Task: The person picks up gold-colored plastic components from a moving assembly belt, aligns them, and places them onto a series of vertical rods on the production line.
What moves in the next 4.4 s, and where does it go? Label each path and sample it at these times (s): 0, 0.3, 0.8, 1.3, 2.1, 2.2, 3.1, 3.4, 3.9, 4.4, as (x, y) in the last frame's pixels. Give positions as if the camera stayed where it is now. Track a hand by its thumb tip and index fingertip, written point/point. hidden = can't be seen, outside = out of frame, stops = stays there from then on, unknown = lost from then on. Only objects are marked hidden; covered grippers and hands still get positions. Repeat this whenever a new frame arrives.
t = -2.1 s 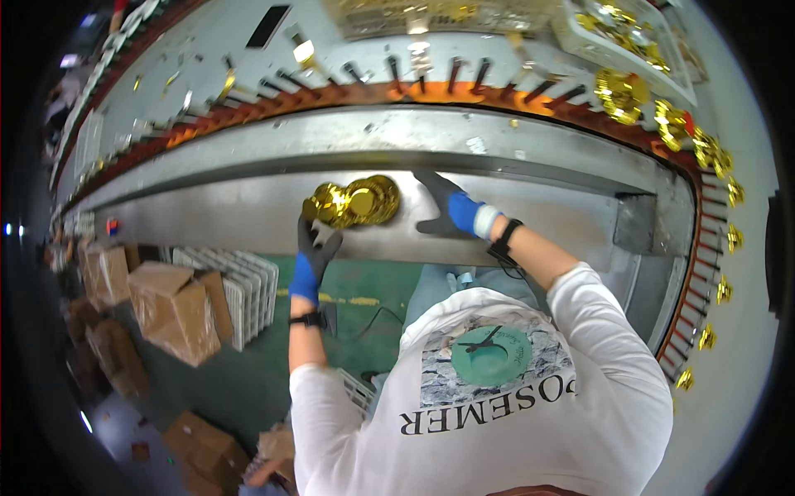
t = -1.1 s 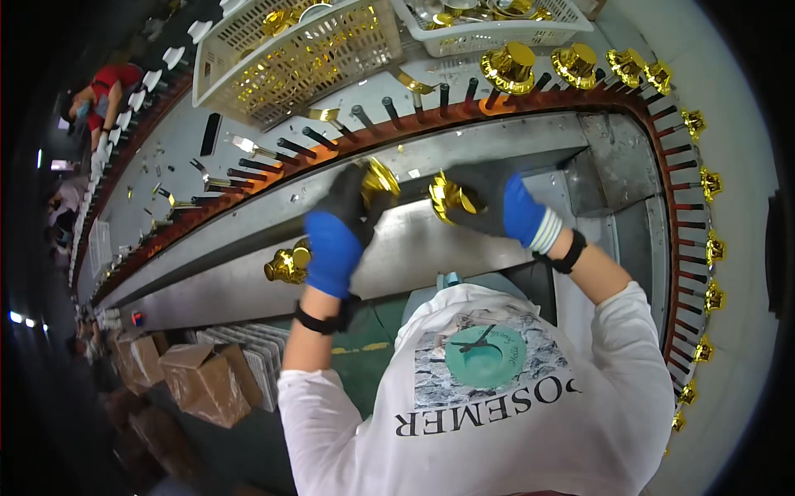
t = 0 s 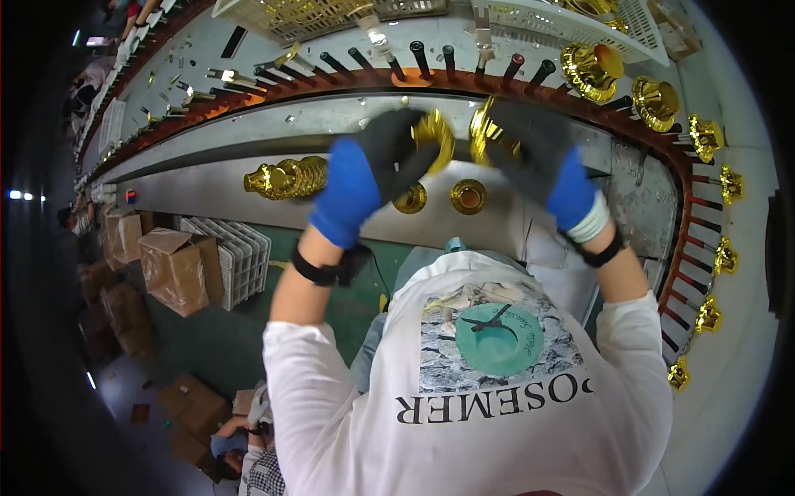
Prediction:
gold plastic cup: (431, 140) (401, 184) (381, 211) hidden hidden hidden hidden hidden hidden hidden
gold plastic cup: (489, 133) (447, 179) (444, 208) hidden hidden hidden hidden hidden hidden hidden
gold plastic cup: (591, 69) (591, 69) (471, 32) (399, 195) (397, 208) (397, 208) hidden hidden hidden hidden
gold plastic cup: (655, 102) (655, 102) (557, 51) (459, 200) (456, 207) (456, 207) hidden hidden hidden hidden
gold plastic cup: (706, 138) (706, 138) (706, 138) (706, 138) (514, 49) (502, 63) (434, 179) (415, 211) hidden hidden
gold plastic cup: hidden (704, 121) (704, 121) (704, 121) (596, 68) (581, 77) (473, 210) (473, 210) hidden hidden
gold plastic cup: hidden hidden hidden (674, 107) (674, 107) (674, 107) (674, 107) (582, 58) (425, 199) (427, 200)
gold plastic cup: hidden hidden hidden hidden (711, 131) (711, 131) (711, 131) (630, 93) (504, 210) (490, 201)
left hand: (433, 149)/(420, 120) (405, 180)/(393, 165) (486, 32)/outside (413, 191)/(400, 163) (555, 32)/outside (512, 60)/(504, 24) (453, 189)/(441, 140) (599, 64)/(585, 31) (435, 196)/(428, 162) (429, 212)/(407, 172)
right hand: (493, 141)/(489, 111) (443, 180)/(442, 151) (559, 36)/(581, 4) (465, 197)/(472, 172) (585, 40)/(600, 24) (573, 60)/(586, 38) (542, 151)/(573, 112) (625, 66)/(642, 57) (501, 212)/(509, 180) (492, 196)/(500, 165)

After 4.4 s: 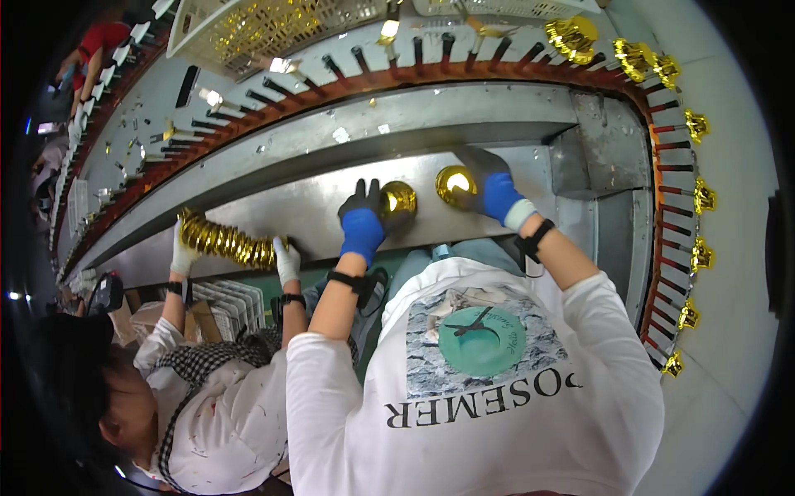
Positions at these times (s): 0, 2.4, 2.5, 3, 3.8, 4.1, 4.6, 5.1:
gold plastic cup: hidden (403, 197) (394, 196) (336, 202) (336, 202) hidden hidden hidden
gold plastic cup: hidden (589, 42) (589, 42) (589, 42) (308, 204) (337, 207) hidden hidden
gold plastic cup: hidden (638, 53) (638, 53) (560, 30) (401, 189) (389, 198) hidden hidden
stack of gold cups: hidden hidden hidden hidden hidden hidden (357, 210) (340, 206)
stack of gold cups: hidden hidden hidden hidden hidden hidden (420, 194) (383, 195)
left hand: (402, 210)/(373, 179) (359, 200)/(339, 179) (355, 201)/(333, 179) (411, 107)/(388, 47) (317, 201)/(299, 180) (342, 206)/(315, 181) (369, 220)/(340, 201) (355, 212)/(330, 198)
right hand: (457, 180)/(458, 149) (412, 198)/(398, 171) (405, 199)/(389, 173) (523, 19)/outside (403, 193)/(388, 157) (388, 207)/(374, 174) (435, 219)/(436, 163) (386, 216)/(382, 174)

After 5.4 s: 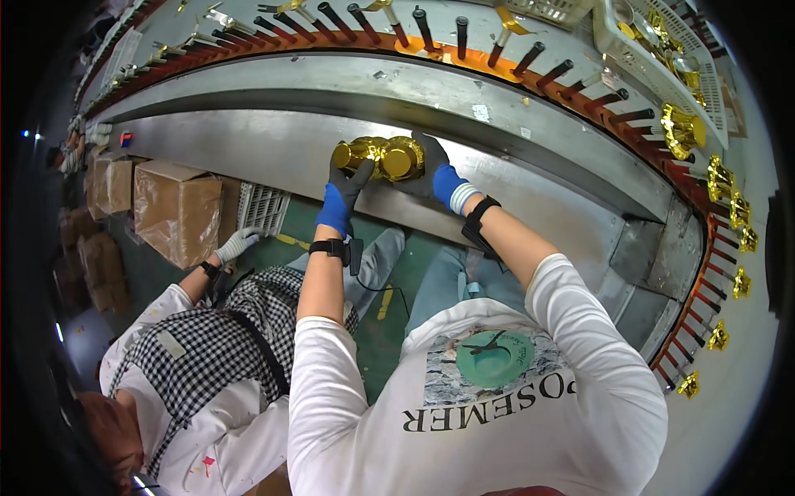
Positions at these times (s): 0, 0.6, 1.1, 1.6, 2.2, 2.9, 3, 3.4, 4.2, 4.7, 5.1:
stack of gold cups: (401, 159) (384, 149) (364, 137) (364, 137) (364, 137) hidden hidden hidden hidden hidden hidden
gold plastic cup: (682, 130) (682, 130) (490, 119) (473, 186) (500, 186) hidden hidden hidden hidden hidden hidden
gold plastic cup: (719, 179) (640, 93) (541, 156) (508, 203) (544, 205) hidden hidden hidden hidden hidden hidden
gold plastic cup: hidden (692, 145) (692, 145) (692, 145) (529, 100) (501, 190) (501, 190) (501, 190) hidden hidden hidden
gold plastic cup: hidden (716, 173) (716, 173) (716, 173) (609, 123) (534, 206) (534, 206) (534, 206) hidden hidden hidden
gold plastic cup: hidden hidden (723, 176) (723, 176) (723, 176) (723, 176) (624, 81) (527, 157) (506, 191) (506, 191) hidden
gold plastic cup: hidden hidden hidden (718, 185) (718, 185) (718, 185) (638, 106) (548, 165) (547, 205) (547, 205) hidden
gold plastic cup: hidden hidden hidden hidden hidden (707, 161) (707, 161) (707, 161) (707, 161) (537, 143) (489, 184)
gold plastic cup: hidden hidden hidden hidden hidden (726, 199) (726, 199) (726, 199) (683, 139) (611, 173) (540, 201)
left hand: (374, 162)/(353, 140) (551, 86)/(546, 33) (482, 133)/(476, 97) (473, 177)/(468, 138) (514, 110)/(515, 77) (558, 132)/(558, 83) (606, 77)/(598, 42) (504, 160)/(507, 127) (604, 124)/(617, 78) (529, 151)/(523, 120) (484, 189)/(477, 151)
right hand: (396, 178)/(414, 132) (627, 83)/(651, 65) (537, 167)/(552, 137) (513, 195)/(519, 171) (584, 126)/(600, 103) (622, 135)/(646, 121) (647, 97)/(664, 83) (554, 175)/(567, 147) (660, 127)/(684, 115) (588, 176)/(604, 149) (528, 200)/(541, 172)

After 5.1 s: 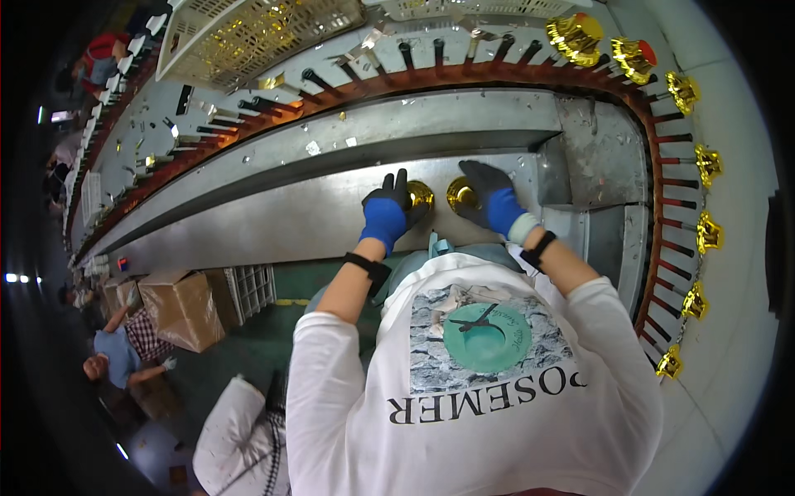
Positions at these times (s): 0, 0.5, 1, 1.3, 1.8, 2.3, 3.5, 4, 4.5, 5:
gold plastic cup: (417, 198) (403, 221) hidden hidden hidden hidden hidden hidden hidden hidden
gold plastic cup: (463, 196) (451, 214) hidden hidden hidden hidden hidden hidden hidden hidden
gold plastic cup: (575, 38) (495, 46) (397, 206) (408, 200) (405, 213) hidden hidden hidden hidden hidden
gold plastic cup: (634, 58) (554, 48) (455, 203) (456, 198) (452, 205) hidden hidden hidden hidden hidden
gold plastic cup: (682, 91) (682, 91) (682, 91) (682, 91) (521, 40) (394, 195) (402, 216) hidden hidden hidden
gold plastic cup: hidden (686, 114) (686, 114) (686, 114) (589, 42) (466, 197) (459, 208) hidden hidden hidden
gold plastic cup: hidden hidden hidden (688, 84) (688, 84) (688, 84) (415, 175) (406, 207) hidden hidden
gold plastic cup: hidden hidden hidden hidden (696, 126) (696, 126) (521, 149) (460, 208) (460, 208) hidden
gold plastic cup: hidden hidden hidden hidden hidden hidden (660, 67) (660, 67) (580, 44) (387, 187)
gold plastic cup: hidden hidden hidden hidden hidden hidden (700, 123) (700, 123) (615, 46) (478, 199)
left hand: (420, 203)/(400, 170) (525, 34)/(503, 9) (402, 204)/(390, 178) (414, 202)/(397, 165) (540, 36)/(521, 10) (404, 194)/(392, 170) (419, 178)/(405, 144) (413, 201)/(393, 159) (596, 52)/(583, 20) (398, 188)/(386, 157)
right hand: (464, 196)/(464, 163) (549, 38)/(561, 16) (459, 205)/(458, 169) (462, 196)/(461, 161) (574, 29)/(587, 11) (465, 204)/(464, 169) (529, 156)/(526, 126) (474, 186)/(480, 145) (610, 33)/(622, 21) (481, 204)/(479, 162)

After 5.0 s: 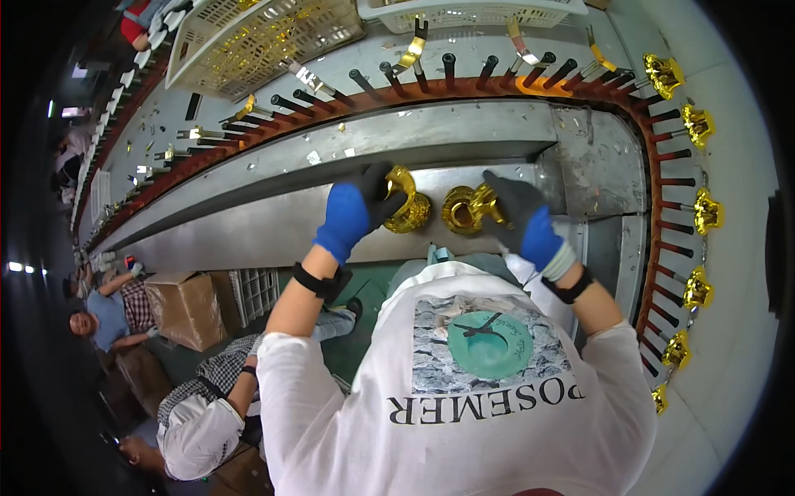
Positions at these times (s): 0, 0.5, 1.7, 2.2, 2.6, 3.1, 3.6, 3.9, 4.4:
stack of gold cups: hidden (385, 215) (236, 240) (252, 238) (252, 238) (252, 238) (252, 238) (252, 238) hidden
stack of gold cups: hidden (446, 214) (251, 228) (267, 225) (267, 225) (267, 225) (267, 225) (267, 225) hidden
gold plastic cup: hidden (632, 66) (632, 66) (632, 66) (356, 64) (394, 215) (372, 222) (372, 222) hidden
gold plastic cup: hidden (668, 84) (668, 84) (668, 84) (424, 63) (446, 209) (431, 211) (431, 211) hidden
gold plastic cup: hidden hidden hidden (505, 47) (505, 47) (505, 47) (505, 47) (359, 84) (382, 223)
gold plastic cup: hidden hidden hidden (611, 64) (611, 64) (611, 64) (611, 64) (460, 68) (421, 213)
left hand: (408, 192)/(397, 161) (379, 224)/(352, 190) (242, 240)/(230, 228) (241, 197)/(204, 192) (378, 55)/(357, 24) (398, 212)/(388, 196) (408, 149)/(380, 101) (406, 61)/(386, 41) (389, 219)/(377, 201)
right hand: (488, 211)/(487, 169) (450, 237)/(463, 186) (263, 244)/(266, 201) (372, 190)/(375, 161) (422, 51)/(436, 15) (441, 213)/(438, 185) (478, 118)/(492, 80) (479, 50)/(484, 21) (430, 211)/(431, 194)

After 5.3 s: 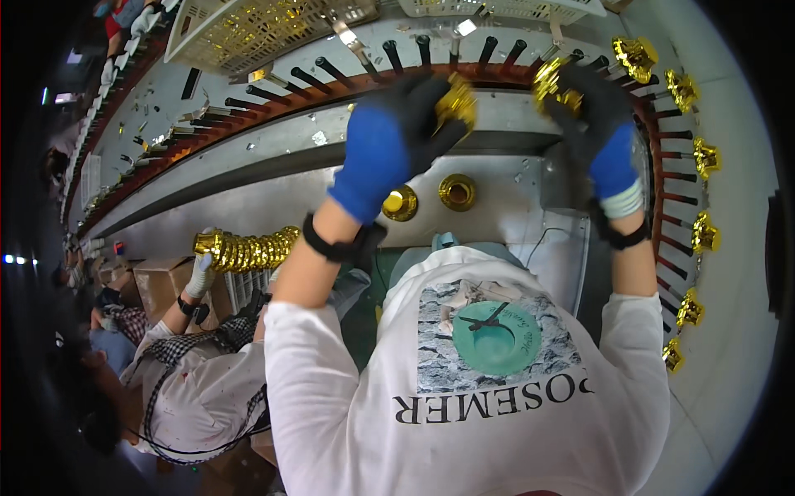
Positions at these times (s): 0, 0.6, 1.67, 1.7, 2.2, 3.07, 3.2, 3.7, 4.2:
gold plastic cup: (455, 104) (420, 190) hidden hidden hidden hidden hidden hidden hidden
gold plastic cup: (555, 86) (469, 189) hidden hidden hidden hidden hidden hidden hidden
gold plastic cup: (635, 57) (635, 57) (413, 194) (411, 192) (428, 197) hidden hidden hidden hidden
gold plastic cup: (681, 89) (681, 89) (464, 185) (460, 185) (488, 189) hidden hidden hidden hidden
gold plastic cup: hidden (653, 60) (653, 60) (653, 60) (653, 60) (414, 199) (413, 193) (463, 203) (463, 203)
gold plastic cup: hidden hidden (683, 81) (683, 81) (656, 67) (465, 192) (466, 187) (538, 198) (538, 198)
gold plastic cup: hidden hidden hidden hidden (656, 73) (656, 73) (656, 73) (637, 65) (527, 110)
gold plastic cup: hidden hidden hidden hidden hidden (690, 101) (690, 101) (671, 84) (573, 128)
left hand: (459, 121)/(446, 86) (430, 181)/(409, 142) (414, 193)/(397, 169) (415, 195)/(397, 170) (595, 84)/(598, 44) (411, 197)/(394, 174) (417, 199)/(398, 170) (617, 82)/(619, 42) (524, 123)/(522, 82)
right hand: (545, 99)/(554, 70) (491, 157)/(500, 121) (462, 188)/(458, 162) (459, 189)/(455, 165) (643, 47)/(659, 35) (456, 193)/(455, 165) (460, 191)/(461, 165) (645, 44)/(659, 36) (571, 136)/(582, 108)

